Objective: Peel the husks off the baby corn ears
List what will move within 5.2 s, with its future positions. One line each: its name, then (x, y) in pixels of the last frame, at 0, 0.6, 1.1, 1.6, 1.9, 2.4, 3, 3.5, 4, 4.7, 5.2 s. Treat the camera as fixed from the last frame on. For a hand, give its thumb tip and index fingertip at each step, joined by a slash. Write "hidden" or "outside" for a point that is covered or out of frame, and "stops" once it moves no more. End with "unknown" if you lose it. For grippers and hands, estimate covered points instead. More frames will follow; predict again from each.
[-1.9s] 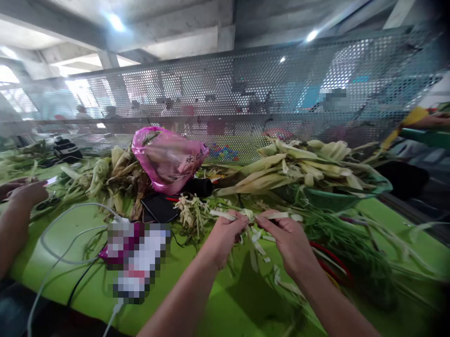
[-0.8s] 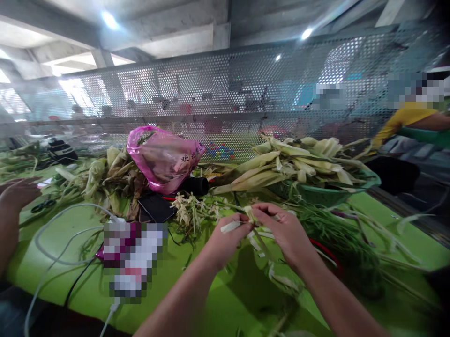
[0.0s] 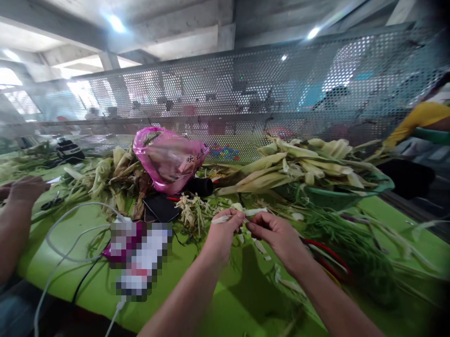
pale green baby corn ear with husk: (244, 214) (251, 219) (239, 216) (251, 217) (253, 221) (236, 221) (243, 218) (248, 220) (247, 222) (249, 215) (245, 214)
left hand: (247, 211)/(241, 220) (255, 217)/(248, 227) (243, 210)/(238, 217) (257, 225)/(253, 226) (260, 233)/(257, 235) (245, 219)/(244, 223) (246, 221)/(244, 224) (249, 214)/(244, 223) (249, 213)/(244, 219) (252, 215)/(245, 217) (246, 215)/(242, 218)
right hand: (245, 224)/(254, 232) (257, 214)/(259, 218) (241, 225)/(249, 231) (257, 214)/(256, 212) (254, 217)/(255, 219) (258, 217)/(261, 198) (254, 221)/(251, 219) (258, 222)/(254, 219) (251, 226)/(248, 224) (253, 219)/(254, 220) (256, 217)/(257, 216)

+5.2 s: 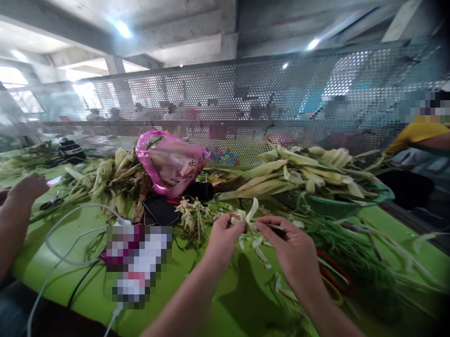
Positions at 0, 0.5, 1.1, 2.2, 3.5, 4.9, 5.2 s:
pale green baby corn ear with husk: (246, 220) (253, 229) (250, 222) (253, 226) (254, 229) (251, 227) (254, 231)
left hand: (247, 222)/(243, 224) (256, 239)/(261, 239) (254, 227)/(253, 231) (260, 233)/(260, 235) (250, 234)/(249, 236) (248, 229)/(242, 233) (252, 234)/(245, 239)
right hand: (257, 223)/(258, 222) (260, 224)/(261, 224) (257, 226)/(257, 222) (257, 223)/(255, 220) (265, 224)/(265, 219) (262, 219)/(258, 232) (270, 220)/(269, 217)

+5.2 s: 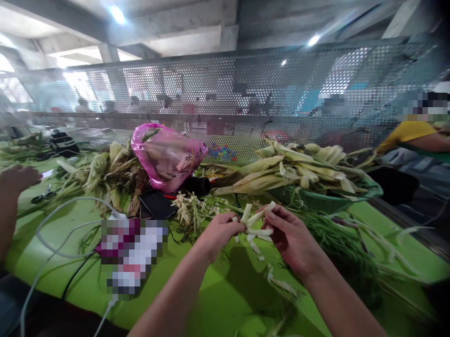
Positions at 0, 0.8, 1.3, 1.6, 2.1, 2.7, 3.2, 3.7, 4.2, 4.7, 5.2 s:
pale green baby corn ear with husk: (249, 224) (243, 222) (244, 226) (244, 228) (245, 230) (244, 231) (242, 230) (246, 223) (237, 211) (240, 210) (246, 212)
left hand: (246, 227)/(240, 231) (246, 232)/(243, 229) (248, 233)/(245, 232) (251, 235)/(245, 236) (254, 241)/(248, 241) (253, 243)/(254, 239) (251, 241)/(248, 241) (253, 230)/(257, 230) (242, 210)/(245, 214) (240, 208)/(246, 216) (246, 210)/(251, 218)
right hand: (264, 213)/(264, 211) (249, 222)/(246, 218) (250, 223)/(249, 223) (249, 224)/(249, 224) (249, 225)/(248, 226) (248, 228)/(244, 221) (245, 230)/(239, 224) (250, 223)/(245, 216) (244, 223)/(247, 224) (249, 222)/(252, 231) (258, 212)/(257, 214)

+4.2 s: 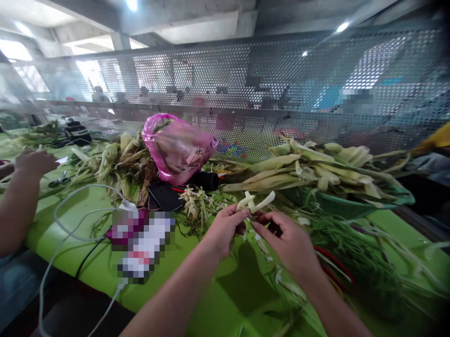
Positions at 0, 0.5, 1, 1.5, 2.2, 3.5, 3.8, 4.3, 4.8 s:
pale green baby corn ear with husk: (249, 210) (252, 209) (259, 211) (264, 216) (263, 212) (272, 219) (271, 218) (273, 224) (265, 222)
left hand: (255, 209)/(256, 213) (253, 206)/(258, 215) (260, 209)/(263, 217) (264, 219)/(268, 221) (262, 217)/(263, 219) (259, 226)/(256, 225) (258, 225)/(257, 226) (264, 236)/(260, 236) (269, 233)/(279, 219)
right hand: (255, 222)/(258, 223) (261, 221)/(264, 231) (272, 212)/(270, 214) (287, 206)/(287, 200) (294, 204)/(278, 200) (263, 220)/(266, 217) (263, 222)/(265, 216) (275, 216)/(282, 211) (260, 220)/(261, 216)

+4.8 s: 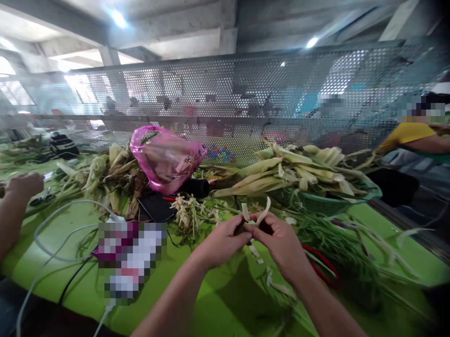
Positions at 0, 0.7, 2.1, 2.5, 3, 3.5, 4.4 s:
pale green baby corn ear with husk: (251, 225) (253, 226) (249, 224) (249, 227) (252, 233) (233, 214) (236, 219)
left hand: (254, 235)/(263, 221) (252, 231)/(250, 235) (256, 227)/(259, 228) (255, 237)/(255, 243) (266, 248)/(262, 254) (235, 210)/(236, 209) (242, 214)/(240, 212)
right hand: (246, 223)/(247, 219) (259, 215)/(260, 219) (256, 218)/(255, 220) (252, 222)/(251, 221) (253, 220)/(252, 221) (242, 225)/(242, 224) (243, 227)/(246, 233)

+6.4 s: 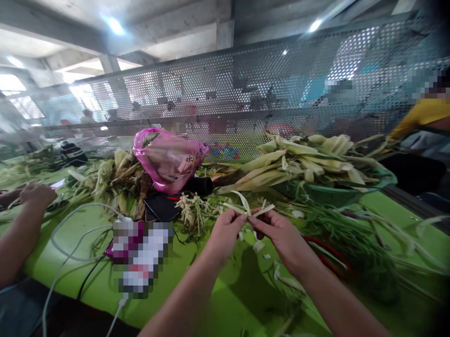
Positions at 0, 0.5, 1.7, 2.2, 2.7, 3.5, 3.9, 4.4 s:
pale green baby corn ear with husk: (249, 215) (251, 218) (255, 223) (255, 225) (249, 216) (243, 218) stops
left hand: (250, 214)/(245, 221) (254, 214)/(247, 224) (260, 229)/(262, 235) (264, 234)/(263, 245) (250, 213)/(258, 221) (244, 209)/(237, 222) (241, 207)/(244, 209) (251, 213)/(249, 219)
right hand: (248, 216)/(249, 215) (254, 213)/(255, 217) (258, 211)/(259, 211) (254, 217)/(257, 219) unknown

